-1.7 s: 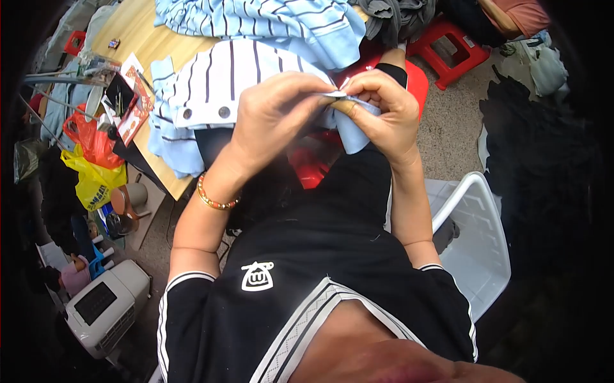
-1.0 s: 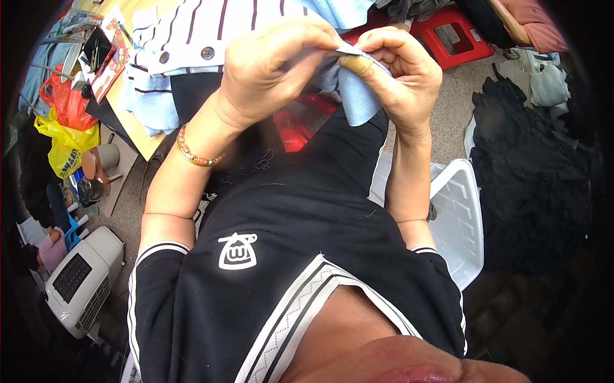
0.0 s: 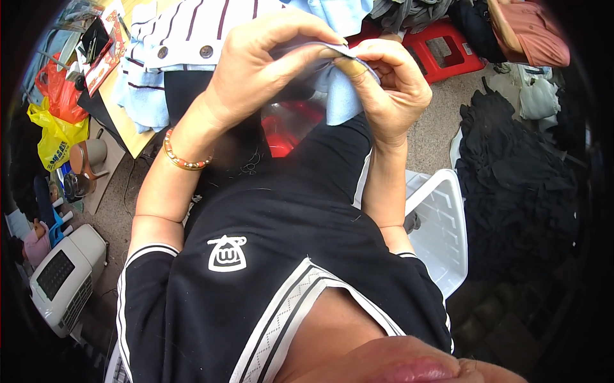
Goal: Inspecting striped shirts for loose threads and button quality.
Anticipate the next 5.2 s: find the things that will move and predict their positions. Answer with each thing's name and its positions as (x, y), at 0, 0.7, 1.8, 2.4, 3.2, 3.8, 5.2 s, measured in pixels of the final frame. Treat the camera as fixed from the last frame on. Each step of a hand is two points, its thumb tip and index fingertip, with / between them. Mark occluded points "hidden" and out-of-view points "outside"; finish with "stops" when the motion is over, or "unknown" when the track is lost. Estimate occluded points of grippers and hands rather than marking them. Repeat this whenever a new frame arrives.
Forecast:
light blue striped buttoned shirt: (209, 31) (206, 30) (206, 24) (201, 20) (214, 11) outside (342, 18)
left hand: (316, 52)/(324, 38) (321, 46)/(330, 35) (319, 44)/(328, 32) (316, 36)/(320, 24) (327, 21)/(330, 10) (330, 27)/(335, 15) (324, 46)/(328, 38)
right hand: (338, 63)/(356, 49) (341, 59)/(360, 43) (340, 54)/(361, 33) (333, 49)/(353, 33) (341, 34)/(363, 27) (346, 35)/(363, 27) (351, 58)/(365, 51)

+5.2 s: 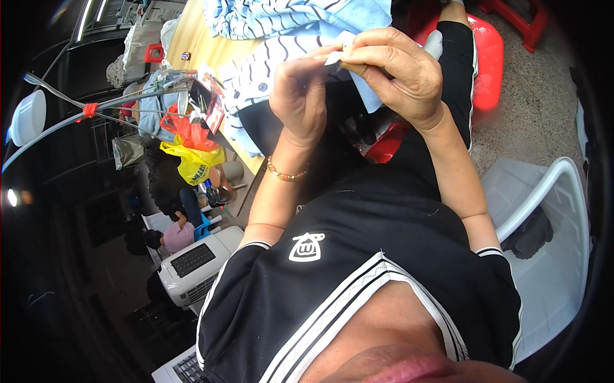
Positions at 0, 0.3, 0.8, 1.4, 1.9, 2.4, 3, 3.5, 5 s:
light blue striped buttoned shirt: (261, 69) (254, 86) (236, 88) (264, 79) (251, 82) stops
light blue striped buttoned shirt: (288, 15) (288, 15) (288, 15) (288, 15) (216, 13) (264, 24) (246, 46) (266, 95) (248, 91)
left hand: (326, 65)/(320, 59) (327, 73)/(323, 68) (325, 84)/(319, 78) (266, 70)/(268, 65) (231, 47)/(209, 32) (228, 26)/(224, 24) (212, 29)/(209, 22) (232, 132)/(232, 122) (238, 52)/(252, 49)
right hand: (352, 63)/(347, 54) (353, 67)/(335, 51) (356, 59)/(334, 47) outside outside (373, 24)/(342, 16) (378, 36)/(329, 25) (363, 103)/(348, 89) (274, 55)/(248, 54)

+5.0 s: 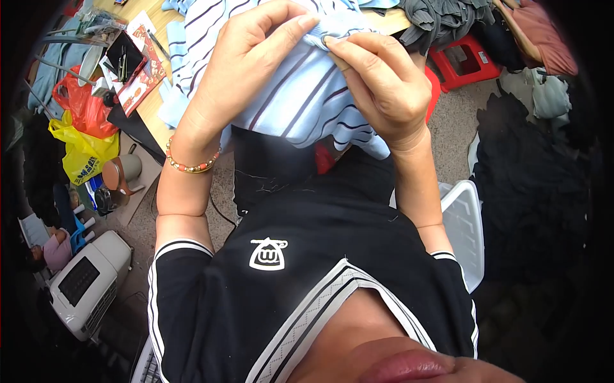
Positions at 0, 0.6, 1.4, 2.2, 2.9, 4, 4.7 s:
light blue striped buttoned shirt: (293, 81) (290, 89) (305, 65) (294, 78) (237, 36) (301, 82) (297, 83)
left hand: (305, 24)/(307, 29) (316, 54)/(310, 35) (264, 33)/(264, 28) (297, 58)/(301, 45) (301, 54)/(299, 48) (311, 48)/(299, 30) (334, 37)/(330, 38)
right hand: (345, 59)/(335, 42) (340, 53)/(330, 40) (302, 45)/(315, 35) (326, 61)/(324, 47) (330, 58)/(334, 45) (348, 102)/(347, 71) (326, 97)/(325, 74)

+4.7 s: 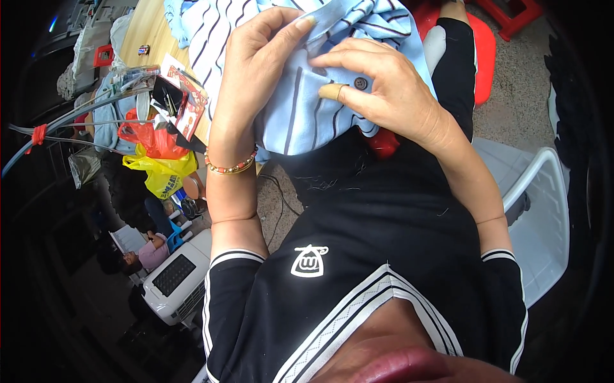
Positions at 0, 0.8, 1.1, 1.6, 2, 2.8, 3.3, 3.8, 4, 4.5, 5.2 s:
light blue striped buttoned shirt: (302, 81) (294, 79) (296, 82) (298, 87) (299, 87) (300, 80) (298, 82) (290, 72) (295, 73) (290, 77) (288, 67)
left hand: (309, 25)/(313, 25) (295, 32)/(306, 30) (305, 39)/(315, 35) (317, 55)/(312, 33) (312, 48)/(306, 28) (314, 58)/(302, 41) (311, 60)/(300, 47) (306, 60)/(290, 49) (311, 61)/(296, 50) (305, 63)/(297, 48) (301, 55)/(292, 44)
right hand: (331, 87)/(322, 64) (340, 53)/(328, 43) (349, 58)/(332, 46) (340, 45)/(325, 31) (321, 47)/(310, 13) (331, 60)/(327, 31) (327, 67)/(326, 40) (329, 54)/(326, 27) (335, 57)/(329, 30) (323, 56)/(329, 39) (328, 55)/(323, 33)

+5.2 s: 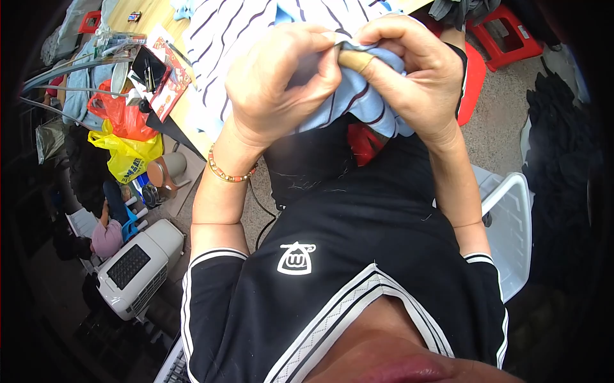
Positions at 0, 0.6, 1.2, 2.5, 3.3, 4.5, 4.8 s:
light blue striped buttoned shirt: (312, 57) (293, 75) (318, 90) (321, 82) (315, 72) (314, 84) (317, 79)
left hand: (328, 49)/(330, 35) (249, 105)/(255, 92) (319, 70)/(304, 37) (333, 58)/(338, 48) (347, 76)/(336, 48) (346, 87)/(342, 67) (341, 84)/(337, 67)
right hand: (354, 56)/(357, 33) (356, 92)/(334, 73) (362, 92)/(354, 82) (368, 78)/(361, 60) (369, 67)/(362, 55) (372, 102)/(373, 71) (359, 89)/(367, 68)

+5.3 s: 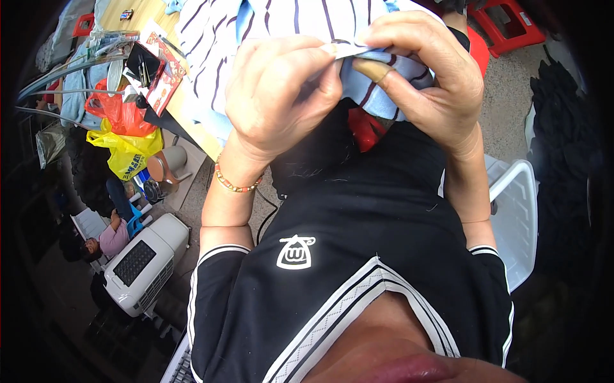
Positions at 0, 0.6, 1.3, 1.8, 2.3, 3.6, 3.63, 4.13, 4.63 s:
light blue striped buttoned shirt: (302, 34) (365, 49) (370, 62) (364, 56) (350, 48) (337, 29) (337, 29) (344, 29) (345, 24)
left hand: (331, 56)/(326, 51) (393, 69)/(377, 36) (400, 51)/(389, 47) (404, 47)/(404, 47) (399, 83)/(394, 53) (382, 76)/(400, 62) (383, 76)/(401, 62) (381, 77)/(403, 67) (392, 66)/(408, 59)
right hand: (374, 66)/(369, 36) (411, 88)/(415, 76) (416, 88)/(426, 81) (414, 81)/(422, 72) (410, 68)/(419, 61) (411, 84)/(419, 62) (411, 84)/(418, 63) (423, 111)/(437, 93) (413, 79)/(423, 67)

